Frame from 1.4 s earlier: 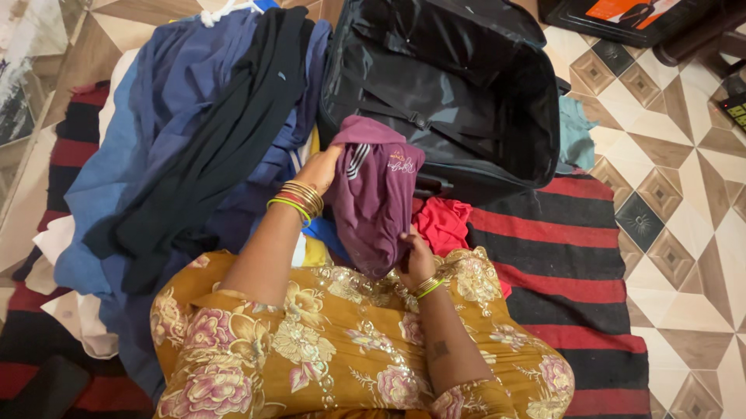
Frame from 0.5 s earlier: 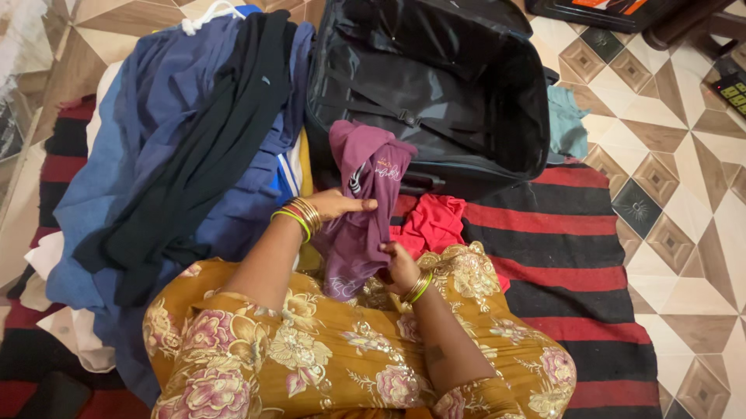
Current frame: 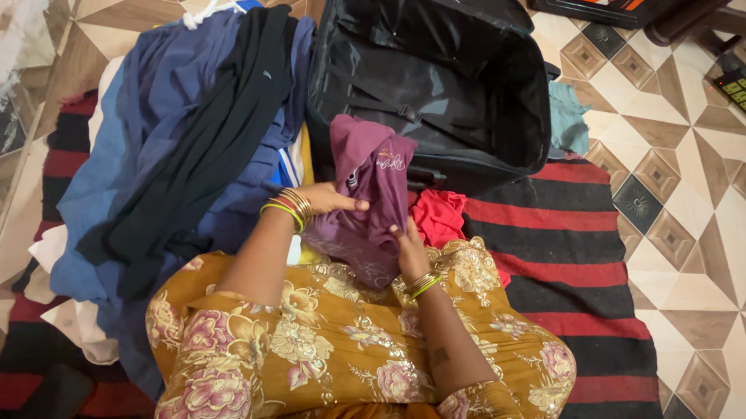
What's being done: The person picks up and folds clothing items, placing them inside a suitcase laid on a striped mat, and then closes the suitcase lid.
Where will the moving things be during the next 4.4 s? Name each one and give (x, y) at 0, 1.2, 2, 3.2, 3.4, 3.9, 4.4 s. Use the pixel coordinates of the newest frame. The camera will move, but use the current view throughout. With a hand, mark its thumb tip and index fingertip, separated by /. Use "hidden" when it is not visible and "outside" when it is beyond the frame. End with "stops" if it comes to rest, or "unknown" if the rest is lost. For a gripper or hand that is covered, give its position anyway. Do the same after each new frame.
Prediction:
purple shirt with striped trim: (371, 198) (366, 195) (369, 190) (376, 195) (378, 192) (374, 191) (387, 188)
left hand: (364, 207)/(355, 206) (350, 187)/(349, 174) (360, 172)/(354, 170) (374, 187)/(362, 189) (366, 178)/(353, 187) (323, 138)/(325, 160) (310, 150)/(311, 148)
right hand: (393, 227)/(391, 215) (395, 228)/(394, 216) (388, 230)/(402, 210) (408, 194)/(403, 189) (441, 187)/(431, 182) (456, 192)/(442, 183) (479, 208)/(463, 203)

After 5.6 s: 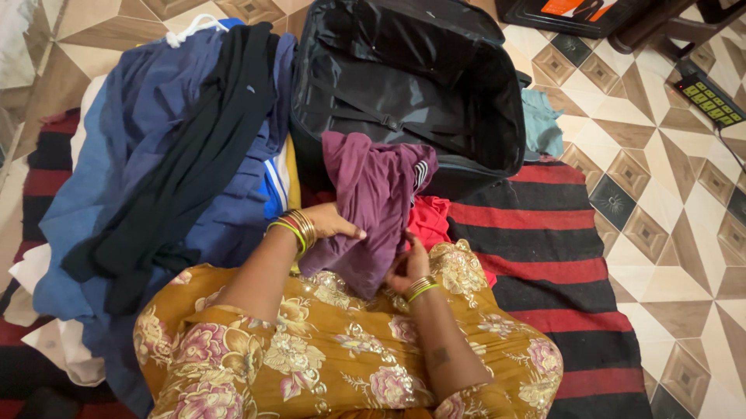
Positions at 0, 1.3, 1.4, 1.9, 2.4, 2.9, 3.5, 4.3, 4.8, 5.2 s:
purple shirt with striped trim: (369, 209) (379, 213) (383, 213) (379, 215) (378, 212) (368, 213) (363, 211) (365, 212) (372, 217) (377, 226)
left hand: (361, 235)/(356, 225) (374, 282)/(360, 273) (374, 292)/(357, 278) (363, 252)/(342, 237) (375, 209)/(364, 188) (336, 164)/(332, 148) (331, 167)/(309, 146) (348, 228)/(339, 216) (370, 282)/(360, 267) (380, 293)/(364, 280)
right hand: (408, 228)/(401, 235) (408, 240)/(374, 237) (422, 240)/(390, 232) (383, 251)/(377, 233) (361, 259)/(357, 250) (361, 263)/(359, 247) (367, 263)/(359, 245) (375, 251)/(364, 248) (392, 246)/(372, 242) (387, 251)/(373, 247)

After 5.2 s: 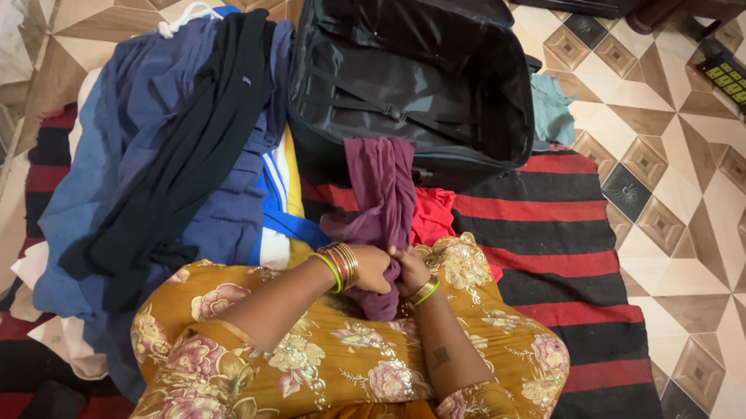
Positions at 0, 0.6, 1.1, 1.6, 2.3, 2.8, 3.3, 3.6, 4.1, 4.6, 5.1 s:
purple shirt with striped trim: (380, 221) (362, 229) (363, 227) (386, 216) (389, 219) (375, 217) (365, 234) (383, 209) (384, 212) (384, 216) (396, 217)
left hand: (383, 289)/(368, 276) (377, 198)/(348, 191) (373, 208)/(373, 185) (385, 256)/(382, 235) (386, 268)/(376, 249) (394, 226)/(384, 203) (366, 219)/(356, 205) (371, 237)/(367, 227) (377, 241)/(368, 228) (388, 232)/(371, 222) (405, 248)/(408, 230)
right hand: (391, 246)/(376, 242) (348, 264)/(345, 248) (383, 245)/(365, 238) (402, 235)/(382, 226) (390, 237)/(386, 230) (361, 268)/(353, 249) (382, 242)/(375, 234) (403, 236)/(390, 235) (385, 241)/(375, 229) (375, 253)/(368, 238) (372, 255)/(369, 244)

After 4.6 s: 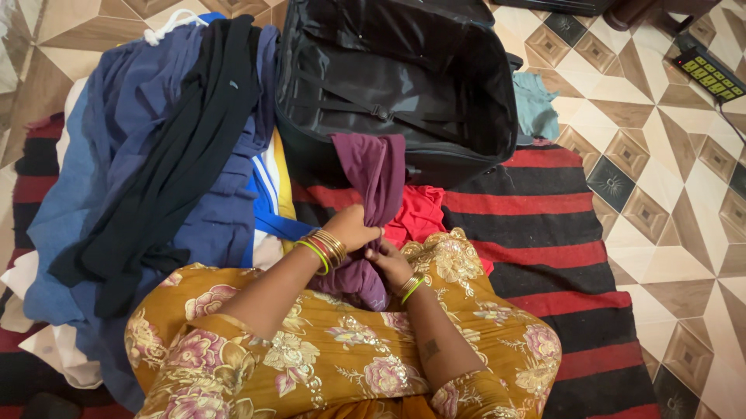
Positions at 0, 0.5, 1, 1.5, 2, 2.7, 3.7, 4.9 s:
purple shirt with striped trim: (375, 215) (387, 216) (370, 227) (347, 212) (353, 216) (378, 212) (363, 202) (376, 206)
left hand: (379, 231)/(362, 222) (396, 246)/(399, 228) (380, 208)/(380, 181) (334, 149)/(313, 122) (345, 157)/(330, 144) (391, 236)/(371, 232) (343, 162)/(354, 152) (377, 220)/(384, 218)
right hand: (368, 253)/(360, 239) (365, 255)/(362, 244) (360, 259)/(358, 242) (361, 262)/(361, 225) (361, 258)/(361, 231) (399, 234)/(385, 213) (362, 260)/(355, 247) (399, 257)/(366, 259)

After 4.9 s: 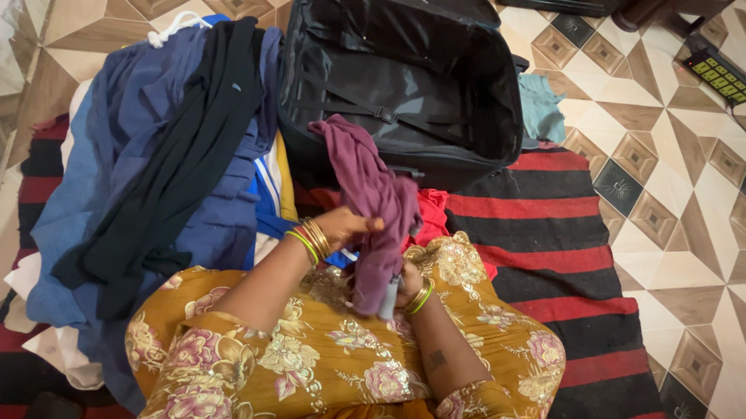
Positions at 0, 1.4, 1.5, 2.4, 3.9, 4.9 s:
purple shirt with striped trim: (379, 207) (351, 195) (356, 197) (377, 214) stops
left hand: (379, 221)/(386, 219) (380, 219)/(378, 224) (384, 224)/(382, 226) (385, 231)/(389, 229) (355, 280)/(355, 273) (366, 250)/(369, 232)
right hand: (402, 258)/(368, 260) (402, 237)/(375, 232) (380, 246)/(366, 240) (400, 270)/(359, 254) (408, 229)/(379, 229) (372, 250)/(372, 241)

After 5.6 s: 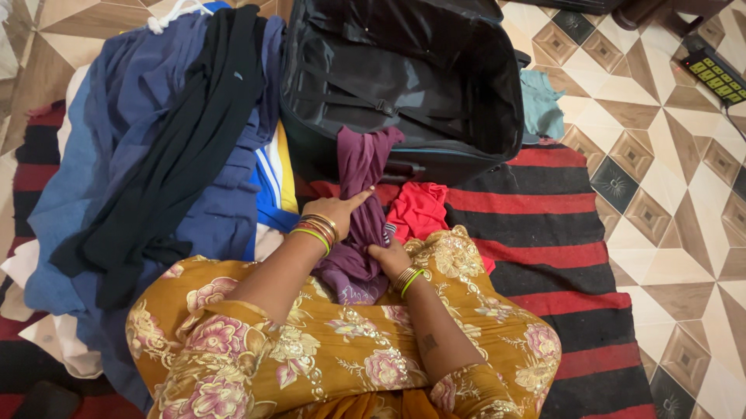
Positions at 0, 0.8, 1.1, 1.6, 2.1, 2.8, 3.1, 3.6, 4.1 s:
purple shirt with striped trim: (362, 218) (360, 218) (361, 219) (359, 222) (355, 223) (348, 219) (352, 227) (353, 231) (366, 219)
left hand: (339, 227)/(373, 187) (337, 230)/(363, 195) (336, 230)/(363, 194) (332, 234)/(353, 204) (334, 222)/(352, 198) (317, 212)/(336, 192) (320, 209)/(333, 188) (313, 189)/(318, 185) (316, 177)/(320, 164)
right hand: (369, 248)/(367, 235) (368, 247)/(367, 238) (369, 246)/(365, 237) (368, 247)/(364, 239) (368, 252)/(366, 241) (365, 264)/(361, 249) (364, 264)/(360, 252) (373, 263)/(364, 246) (401, 243)/(391, 220)

